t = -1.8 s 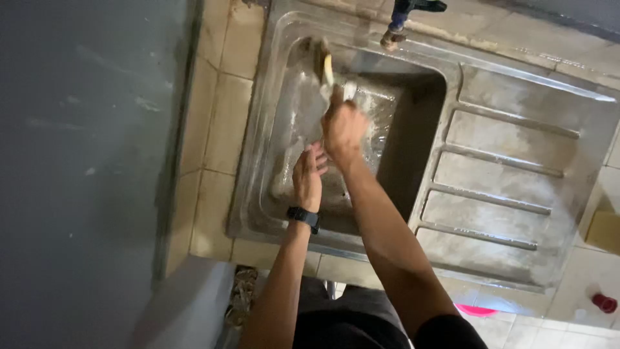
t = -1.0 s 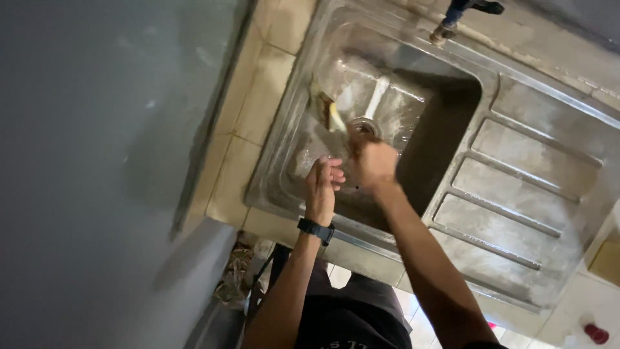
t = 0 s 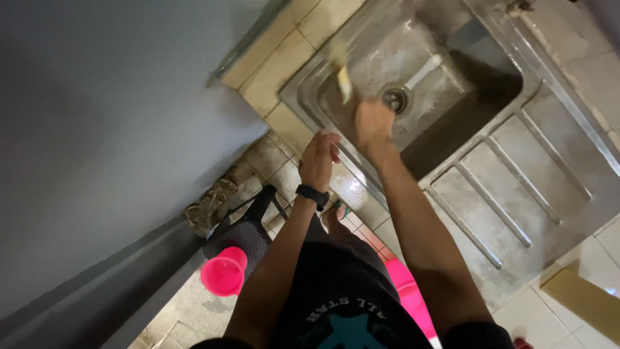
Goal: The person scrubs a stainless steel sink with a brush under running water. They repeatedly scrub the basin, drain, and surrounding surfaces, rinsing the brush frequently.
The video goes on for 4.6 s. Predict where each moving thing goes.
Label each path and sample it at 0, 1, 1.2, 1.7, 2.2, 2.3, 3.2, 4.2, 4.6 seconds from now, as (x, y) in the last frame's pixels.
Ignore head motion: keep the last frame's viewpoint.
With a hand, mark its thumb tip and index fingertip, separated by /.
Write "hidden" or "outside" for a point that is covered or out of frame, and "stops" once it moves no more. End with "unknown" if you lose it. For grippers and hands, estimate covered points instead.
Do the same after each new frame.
wide paintbrush with pale yellow handle: (343, 80) (315, 131) (332, 133) (332, 148) (360, 173) (383, 190) (439, 224) (335, 164) (299, 125)
left hand: (328, 135)/(340, 140) (306, 159)/(310, 162) (303, 163)/(305, 166) (307, 185)/(310, 186) (337, 211)/(341, 209) (338, 215)/(341, 214) (373, 248)/(373, 245) (318, 216)/(321, 210) (319, 219)/(321, 211)
right hand: (363, 115)/(365, 121) (333, 154)/(330, 139) (339, 157)/(356, 157) (345, 178)/(340, 165) (367, 202)/(365, 183) (393, 217)/(391, 204) (435, 261)/(441, 243) (350, 194)/(348, 173) (313, 151)/(308, 136)

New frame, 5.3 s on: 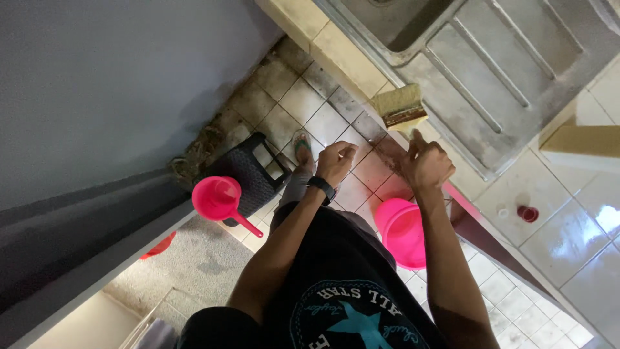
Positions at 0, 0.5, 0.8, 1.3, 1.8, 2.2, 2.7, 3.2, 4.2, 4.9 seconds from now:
wide paintbrush with pale yellow handle: (405, 117) (320, 61) (263, 28) (358, 99) (361, 91) (283, 38) (377, 107) (374, 141) (268, 67) (346, 89)
left hand: (354, 150)/(355, 149) (319, 106)/(330, 114) (270, 59)/(276, 67) (365, 138)/(373, 146) (367, 126)/(373, 137) (291, 80)/(300, 87) (380, 142)/(388, 156) (379, 170)/(381, 169) (273, 102)/(276, 91) (353, 124)/(355, 128)
right hand: (416, 149)/(416, 134) (332, 98)/(331, 74) (277, 53)/(274, 39) (366, 129)/(368, 123) (371, 130)/(374, 111) (301, 67)/(298, 51) (389, 150)/(395, 136) (379, 174)/(388, 162) (291, 109)/(294, 95) (358, 131)/(363, 117)

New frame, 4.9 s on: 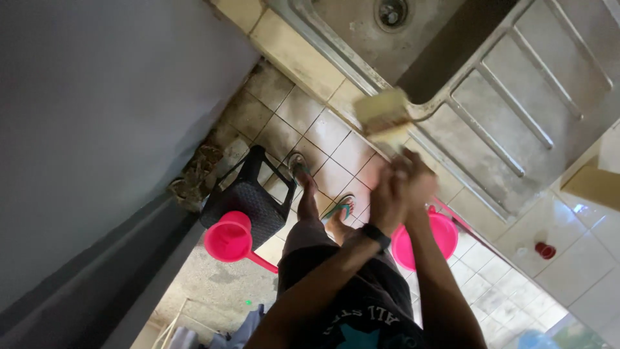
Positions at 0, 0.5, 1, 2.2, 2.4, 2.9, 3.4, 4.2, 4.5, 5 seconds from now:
wide paintbrush with pale yellow handle: (387, 124) (413, 134) (433, 148) (471, 150) (486, 129) (466, 91) (469, 4) outside outside outside
left hand: (400, 166)/(397, 164) (418, 181)/(419, 178) (427, 197)/(425, 187) (472, 180)/(461, 184) (495, 156)/(481, 164) (482, 121)/(483, 130) (461, 126)/(456, 117) (380, 33)/(383, 24) (379, 30)/(382, 14) (384, 13)/(386, 7)
right hand: (399, 165)/(403, 150) (408, 175)/(421, 162) (434, 191)/(437, 192) (479, 177)/(476, 186) (499, 157)/(494, 163) (497, 99)/(497, 105) (475, 17)/(479, 28) outside outside outside

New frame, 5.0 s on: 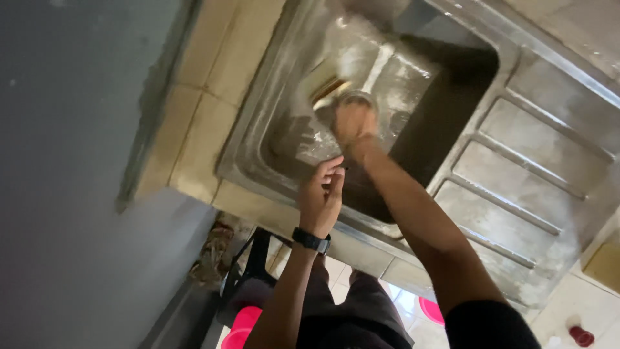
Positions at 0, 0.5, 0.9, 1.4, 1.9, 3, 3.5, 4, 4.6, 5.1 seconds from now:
wide paintbrush with pale yellow handle: (329, 91) (356, 75) (330, 111) (364, 83) (354, 91) (336, 104) (399, 67) (401, 63) (355, 19) (356, 1)
left hand: (340, 174)/(342, 161) (343, 175)/(345, 163) (348, 175)/(350, 161) (352, 173)/(354, 160) (353, 174)/(355, 161) (356, 163)/(356, 149) (355, 171)/(355, 156) (351, 171)/(352, 157) (345, 166)/(347, 152) (351, 169)/(352, 154)
right hand: (355, 110)/(361, 110) (366, 110)/(370, 113) (354, 130)/(356, 135) (367, 110)/(369, 112) (366, 119)/(364, 124) (374, 114)/(371, 121) (401, 89)/(398, 92) (403, 80)/(400, 86) (362, 38)/(355, 33) (363, 35)/(358, 30)

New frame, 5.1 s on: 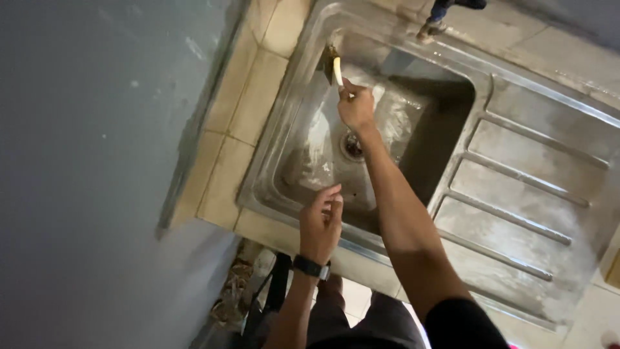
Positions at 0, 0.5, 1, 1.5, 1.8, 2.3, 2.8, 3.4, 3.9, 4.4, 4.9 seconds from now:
wide paintbrush with pale yellow handle: (335, 70) (336, 75) (350, 79) (366, 69) (383, 85) (391, 93) (456, 121) (390, 73) (422, 86) (465, 128) (421, 86)
left hand: (339, 203)/(340, 190) (339, 200)/(341, 186) (347, 203)/(347, 191) (346, 203)/(345, 193) (349, 203)/(350, 190) (352, 206)/(356, 194) (355, 211)/(359, 200) (357, 212)/(362, 200) (362, 212)/(364, 198) (367, 214)/(368, 202) (370, 218)/(373, 205)
right hand: (345, 93)/(341, 90) (342, 92)/(338, 90) (364, 105)/(361, 106) (372, 96)/(369, 95) (372, 112)/(372, 111) (378, 120)/(376, 120) (444, 138)/(438, 132) (397, 99)/(390, 100) (416, 112)/(419, 111) (457, 152)/(458, 140) (416, 121)/(423, 114)

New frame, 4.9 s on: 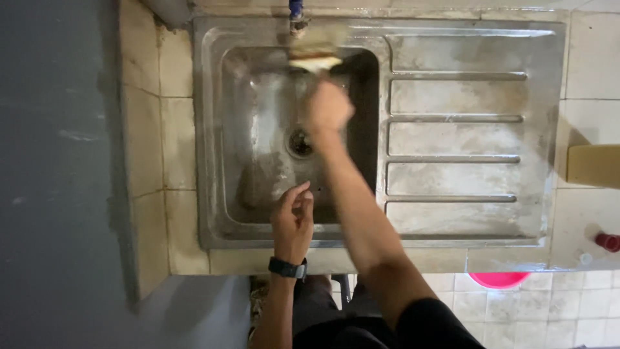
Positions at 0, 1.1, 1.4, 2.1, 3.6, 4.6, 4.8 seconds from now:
wide paintbrush with pale yellow handle: (315, 60) (344, 108) (357, 87) hidden (367, 100) (303, 130) (339, 107)
left hand: (308, 197)/(308, 184) (306, 195)/(305, 184) (315, 173)/(313, 161) (302, 152)/(320, 140) (286, 190)/(298, 184) (288, 192)/(299, 188) (286, 193)/(296, 191)
right hand: (326, 92)/(330, 83) (350, 132)/(353, 125) (342, 111)/(353, 116) (354, 140)/(361, 143) (383, 104)/(391, 101) (320, 144)/(322, 148) (325, 122)/(325, 128)

